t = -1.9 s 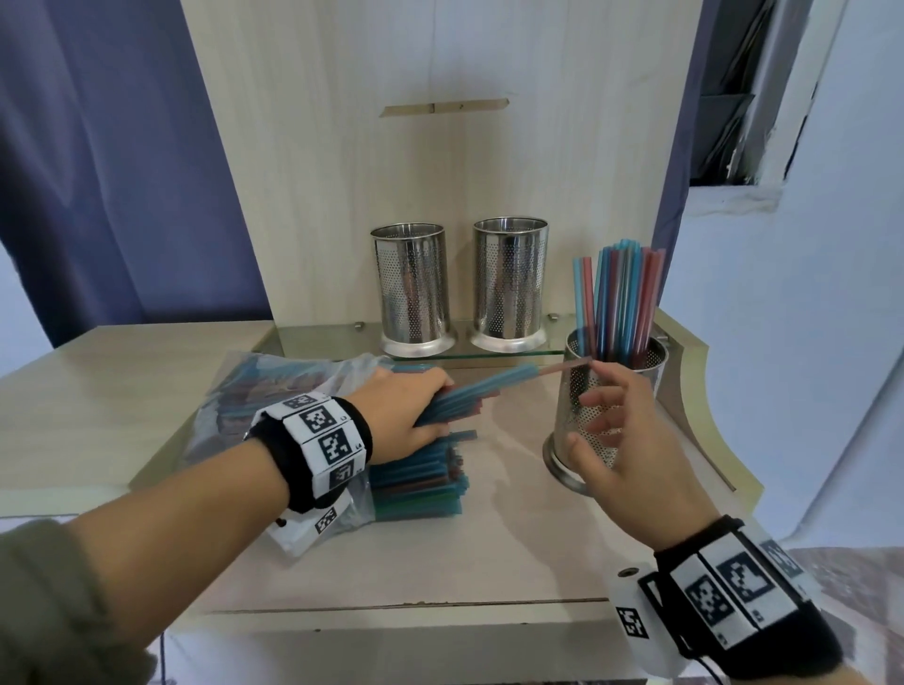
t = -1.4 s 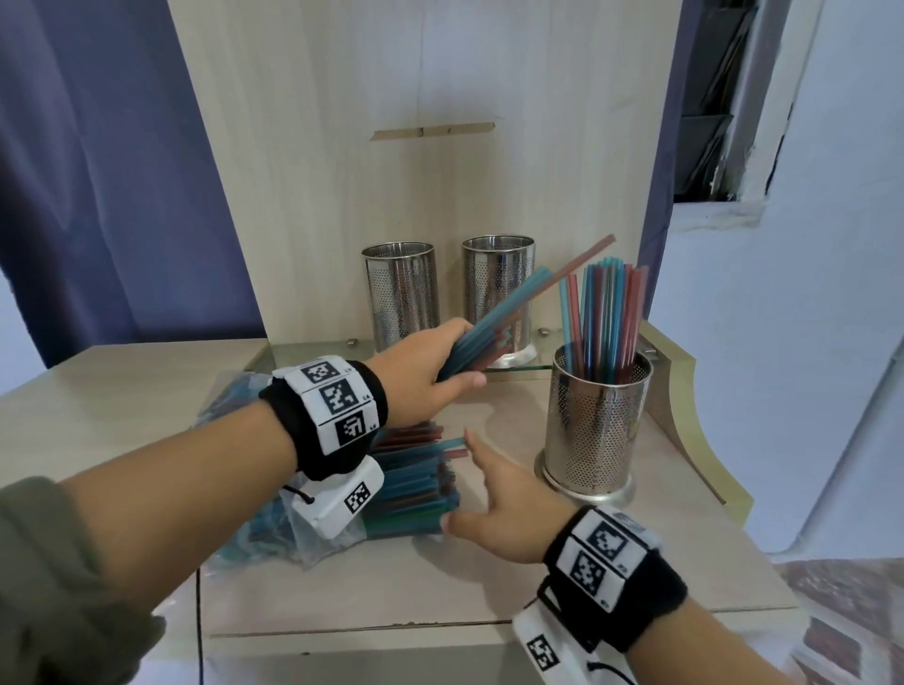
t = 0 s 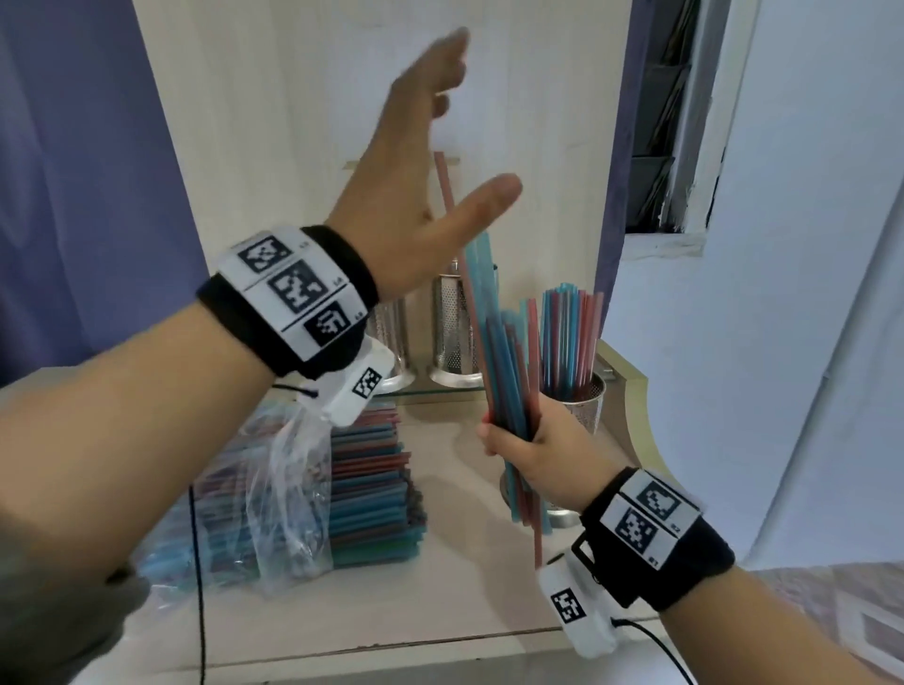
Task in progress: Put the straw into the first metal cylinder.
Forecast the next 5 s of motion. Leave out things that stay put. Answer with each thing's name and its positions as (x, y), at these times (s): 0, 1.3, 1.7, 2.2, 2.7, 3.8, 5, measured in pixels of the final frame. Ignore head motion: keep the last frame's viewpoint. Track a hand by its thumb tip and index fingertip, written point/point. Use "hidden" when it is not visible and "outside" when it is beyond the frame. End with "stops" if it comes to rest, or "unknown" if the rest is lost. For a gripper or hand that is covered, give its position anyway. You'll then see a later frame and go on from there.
perforated metal cylinder: (576, 417) (576, 417) (576, 417) (576, 417) (576, 417) (576, 417) (553, 435)
bunch of blue and red straws: (508, 388) (521, 430) (522, 427) (528, 427) (533, 407) (668, 299) (572, 313)
small bunch of blue and red straws: hidden (369, 448) (402, 398) (428, 306) (485, 343) hidden hidden
left hand: (516, 172)/(459, 56) (376, 465)/(368, 440) (424, 409)/(412, 403) (469, 293)/(465, 294) (508, 291)/(518, 296) (540, 392)/(511, 334) (570, 444)/(540, 368)
right hand: (476, 425)/(485, 424) (480, 416)/(486, 422) (486, 411)/(491, 416) (488, 414)/(494, 417) (487, 423)/(485, 389) (603, 317)/(608, 303) (524, 332)/(529, 322)

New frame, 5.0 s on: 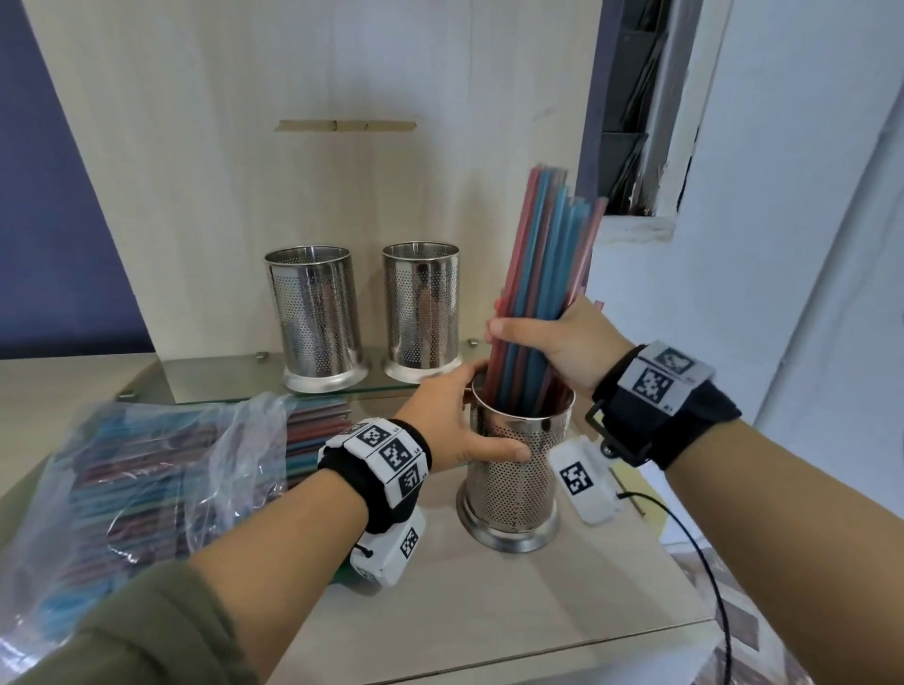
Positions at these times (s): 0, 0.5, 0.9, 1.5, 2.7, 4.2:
perforated metal cylinder: (514, 469) (515, 473) (513, 476) (514, 477) (499, 486) (504, 482)
bunch of blue and red straws: (540, 304) (517, 352) (519, 361) (523, 357) (516, 365) (516, 365)
bunch of blue and red straws: hidden hidden hidden hidden (336, 493) (362, 387)
left hand: (536, 453)/(504, 363) (533, 453)/(505, 367) (532, 455)/(502, 373) (536, 456)/(505, 360) (375, 518)/(358, 445) (378, 417)/(366, 398)
right hand: (485, 326)/(492, 313) (493, 304)/(569, 222) (479, 352)/(592, 244) (507, 355)/(570, 255) (481, 456)/(512, 363) (486, 458)/(536, 367)

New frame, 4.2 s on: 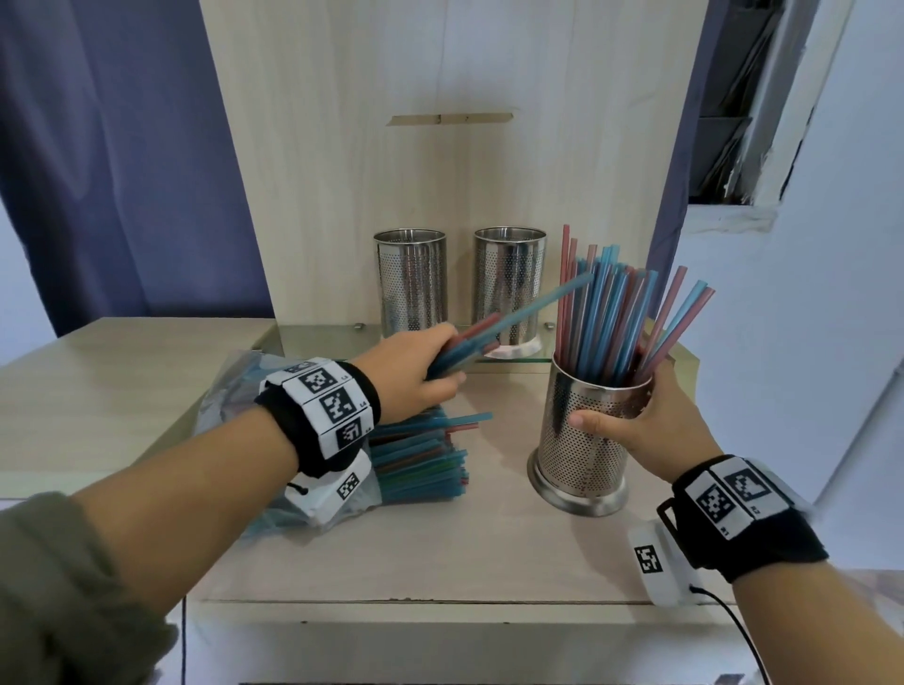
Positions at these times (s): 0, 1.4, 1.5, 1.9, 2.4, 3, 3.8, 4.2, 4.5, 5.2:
perforated metal cylinder: (586, 441) hidden hidden (613, 413) stops
bunch of blue and red straws: (459, 349) (473, 263) (483, 296) (534, 363) (555, 406) (574, 416) (563, 418) (548, 413) stops
small bunch of blue and red straws: hidden hidden hidden hidden hidden (447, 413) (472, 345) (454, 259) (448, 222) (368, 162)
left hand: (472, 376)/(461, 360) (508, 211)/(506, 165) (521, 220)/(499, 149) (556, 204)/(563, 163) (406, 484)/(402, 422) (448, 426)/(445, 401) (490, 361)/(507, 295) (475, 267)/(469, 206) (468, 221)/(454, 163) (391, 126)/(369, 125)
right hand: (568, 421)/(619, 346) (437, 306)/(438, 301) (447, 321)/(454, 332) (490, 370)/(490, 375) (514, 409)/(516, 424) (533, 415)/(532, 427) (519, 411)/(523, 422) (508, 410)/(511, 422) (512, 403)/(514, 413) (509, 402)/(511, 412)

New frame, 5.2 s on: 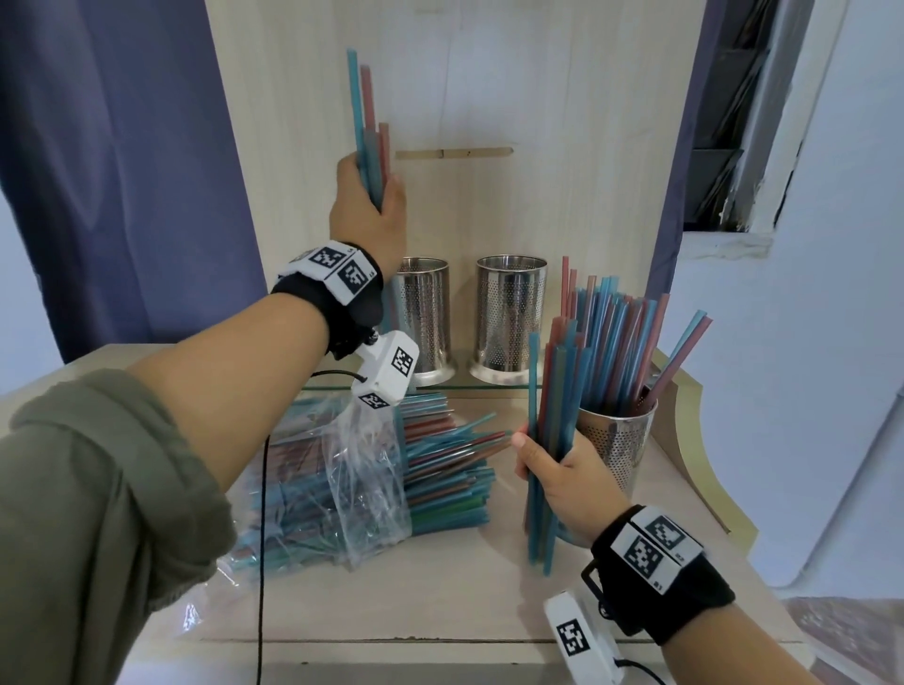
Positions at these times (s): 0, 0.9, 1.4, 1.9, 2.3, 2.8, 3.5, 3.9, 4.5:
bunch of blue and red straws: (552, 442) (568, 415) (553, 407) (561, 413) (569, 425) (675, 385) (681, 255) (640, 290) (622, 330)
small bunch of blue and red straws: (374, 198) (513, 317) (531, 339) hidden hidden hidden hidden hidden hidden
left hand: (397, 165)/(376, 163) (541, 295)/(530, 265) (537, 294)/(551, 297) (613, 280)/(592, 180) (619, 348)/(612, 267) (571, 386)/(529, 319) (626, 439)/(588, 369) stops
right hand: (514, 432)/(516, 442) (502, 430)/(526, 394) (505, 433)/(512, 418) (511, 448)/(517, 442) (518, 448)/(526, 451) (608, 390)/(611, 379) (611, 271)/(618, 272) (583, 311)/(584, 327) (604, 289)/(690, 222)

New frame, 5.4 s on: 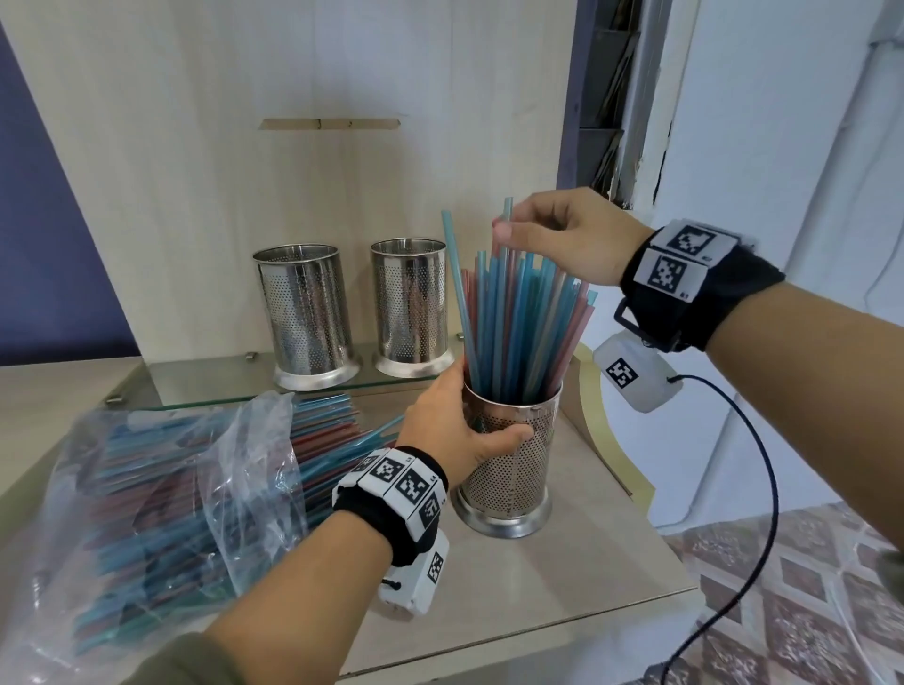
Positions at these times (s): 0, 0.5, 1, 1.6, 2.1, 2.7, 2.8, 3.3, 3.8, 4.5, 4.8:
left hand: (534, 431)/(489, 360) (532, 431)/(487, 363) (530, 432)/(487, 362) (535, 439)/(489, 351) (372, 477)/(346, 398) (406, 443)/(398, 424) (406, 439)/(406, 409) (344, 508)/(320, 401) (280, 550)/(281, 431) (270, 549)/(266, 422) (313, 527)/(306, 437)
right hand: (491, 225)/(503, 239) (472, 274)/(464, 182) (525, 259)/(532, 177) (544, 351)/(616, 250) (493, 441)/(525, 355) (500, 438)/(547, 359) (501, 438)/(546, 361) (499, 431)/(581, 338) (409, 455)/(411, 456) (498, 436)/(481, 441) (401, 456)/(392, 427)

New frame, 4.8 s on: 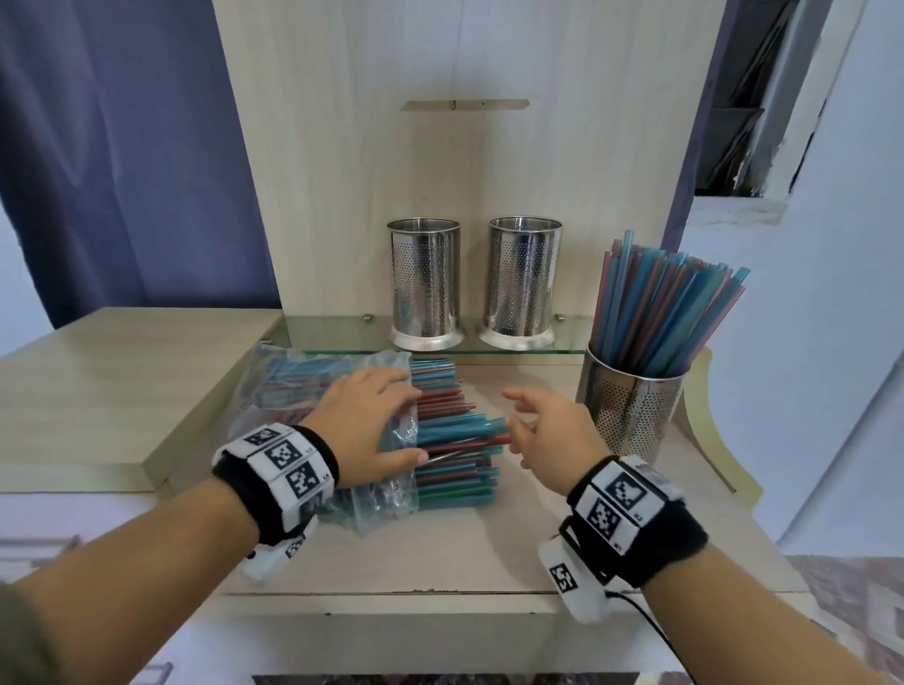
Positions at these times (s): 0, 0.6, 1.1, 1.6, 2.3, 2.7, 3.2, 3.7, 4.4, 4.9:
perforated metal cylinder: (626, 417) (619, 427) (634, 418) (654, 407) stops
bunch of blue and red straws: hidden (454, 425) (454, 426) (456, 360) (440, 292) (456, 252) (561, 348) (561, 351) (592, 378) (600, 379)
left hand: (436, 461)/(425, 388) (444, 448)/(423, 409) (447, 448)/(439, 420) (458, 385)/(449, 359) (471, 291)/(468, 290) (499, 220)/(496, 229) (601, 306)/(595, 321) (614, 329)/(582, 311) (429, 453)/(412, 408) (458, 410)/(450, 393)
right hand: (509, 415)/(501, 389) (619, 394)/(695, 352) (613, 391)/(683, 348) (625, 390)/(709, 367) (403, 460)/(441, 378) (589, 94)/(639, 6) (608, 213)/(570, 189) (529, 398)/(537, 342) (556, 388)/(564, 393) (567, 384)/(572, 387)

